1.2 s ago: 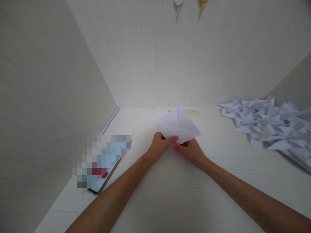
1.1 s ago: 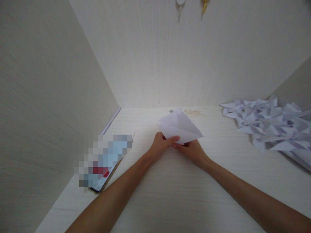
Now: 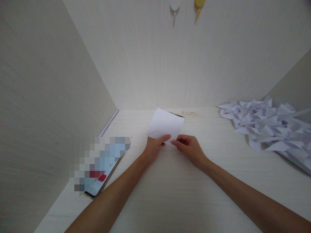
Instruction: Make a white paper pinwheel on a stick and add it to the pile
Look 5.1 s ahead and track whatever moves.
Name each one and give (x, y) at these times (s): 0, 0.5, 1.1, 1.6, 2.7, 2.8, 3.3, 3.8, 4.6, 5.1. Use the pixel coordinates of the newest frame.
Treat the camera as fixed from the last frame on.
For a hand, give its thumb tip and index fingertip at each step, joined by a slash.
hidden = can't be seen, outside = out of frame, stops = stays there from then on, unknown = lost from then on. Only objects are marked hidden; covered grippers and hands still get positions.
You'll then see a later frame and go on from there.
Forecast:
white paper pinwheel sheet: (166, 126) (166, 127) (168, 129) (171, 127) (163, 127) (161, 126) (165, 127) (169, 128) (171, 138) (171, 138)
left hand: (171, 135)/(167, 132) (172, 135)/(167, 133) (171, 134)/(168, 134) (161, 127)/(160, 129) (162, 127)/(160, 127) (161, 127)/(158, 126) (163, 128)/(161, 126) (169, 132)/(167, 130) (162, 128)/(165, 135) (170, 137)/(168, 138)
right hand: (170, 141)/(175, 146) (172, 143)/(177, 145) (171, 144)/(173, 150) (174, 139)/(176, 145) (170, 145)/(166, 147) (170, 145)/(167, 146) (175, 141)/(176, 132) (175, 136)/(176, 138) (176, 137)/(180, 139) (176, 136)/(176, 138)

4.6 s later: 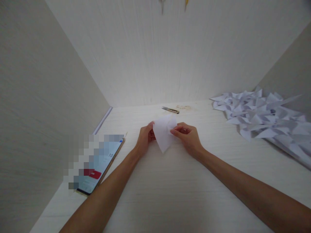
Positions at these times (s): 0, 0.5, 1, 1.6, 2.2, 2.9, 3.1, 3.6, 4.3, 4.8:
white paper pinwheel sheet: (165, 132) (165, 132) (167, 136) (167, 137) (165, 133) (163, 125) (165, 126) (166, 126) (168, 133) (162, 128)
left hand: (156, 122)/(160, 129) (164, 131)/(163, 133) (166, 133)/(164, 135) (168, 136)/(165, 135) (164, 132)/(161, 129) (165, 127)/(161, 124) (167, 128)/(164, 125) (168, 129)/(165, 127) (169, 134)/(164, 126) (163, 129)/(157, 124)
right hand: (170, 131)/(174, 132) (170, 130)/(170, 132) (169, 135)/(172, 139) (168, 137)/(171, 140) (170, 132)/(170, 129) (167, 132)/(168, 133) (168, 129)/(169, 132) (168, 129)/(170, 133) (171, 132)/(179, 127) (174, 133)/(175, 127)

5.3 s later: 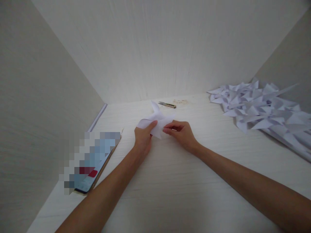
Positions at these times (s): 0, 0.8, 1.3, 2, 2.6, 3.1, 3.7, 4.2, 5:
white paper pinwheel sheet: (157, 121) (163, 121) (164, 124) (155, 121) (160, 121) (163, 120) stops
left hand: (158, 121)/(152, 119) (165, 125)/(159, 120) (161, 125)/(163, 118) (155, 121)/(151, 120) (161, 122)/(159, 124) (165, 124)/(164, 126) (165, 125)/(160, 124) (164, 128)/(160, 122) (165, 125)/(165, 126)
right hand: (163, 131)/(163, 130) (164, 125)/(169, 131) (166, 125)/(172, 128) (170, 123)/(172, 120) (163, 127)/(164, 128) (165, 124)/(168, 129) (165, 124)/(168, 130) (166, 127)/(167, 127) (168, 124)/(168, 126)

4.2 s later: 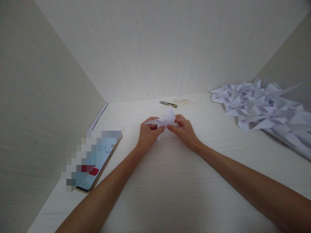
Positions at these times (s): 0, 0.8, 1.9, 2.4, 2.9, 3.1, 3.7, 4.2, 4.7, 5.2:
white paper pinwheel sheet: (165, 122) (165, 120) (171, 189) (162, 124) (157, 116) (158, 117) (161, 119) (162, 120) stops
small thin white pin stick: (123, 129) (123, 129) (118, 126) (136, 123) (165, 118) (166, 122) hidden hidden hidden hidden
left hand: (165, 127)/(161, 121) (166, 124)/(166, 125) (165, 186)/(175, 183) (160, 126)/(160, 127) (156, 121)/(155, 127) (157, 122)/(156, 128) (160, 123)/(161, 127) (160, 124)/(161, 124) (162, 125)/(160, 129) (161, 123)/(160, 130)
right hand: (168, 126)/(168, 126) (169, 123)/(169, 125) (124, 129)/(125, 132) (160, 113)/(163, 111) (165, 122)/(165, 117) (164, 124)/(166, 122) (167, 122)/(168, 125) (165, 124)/(166, 129) (167, 124)/(167, 130) (168, 124)/(167, 130)

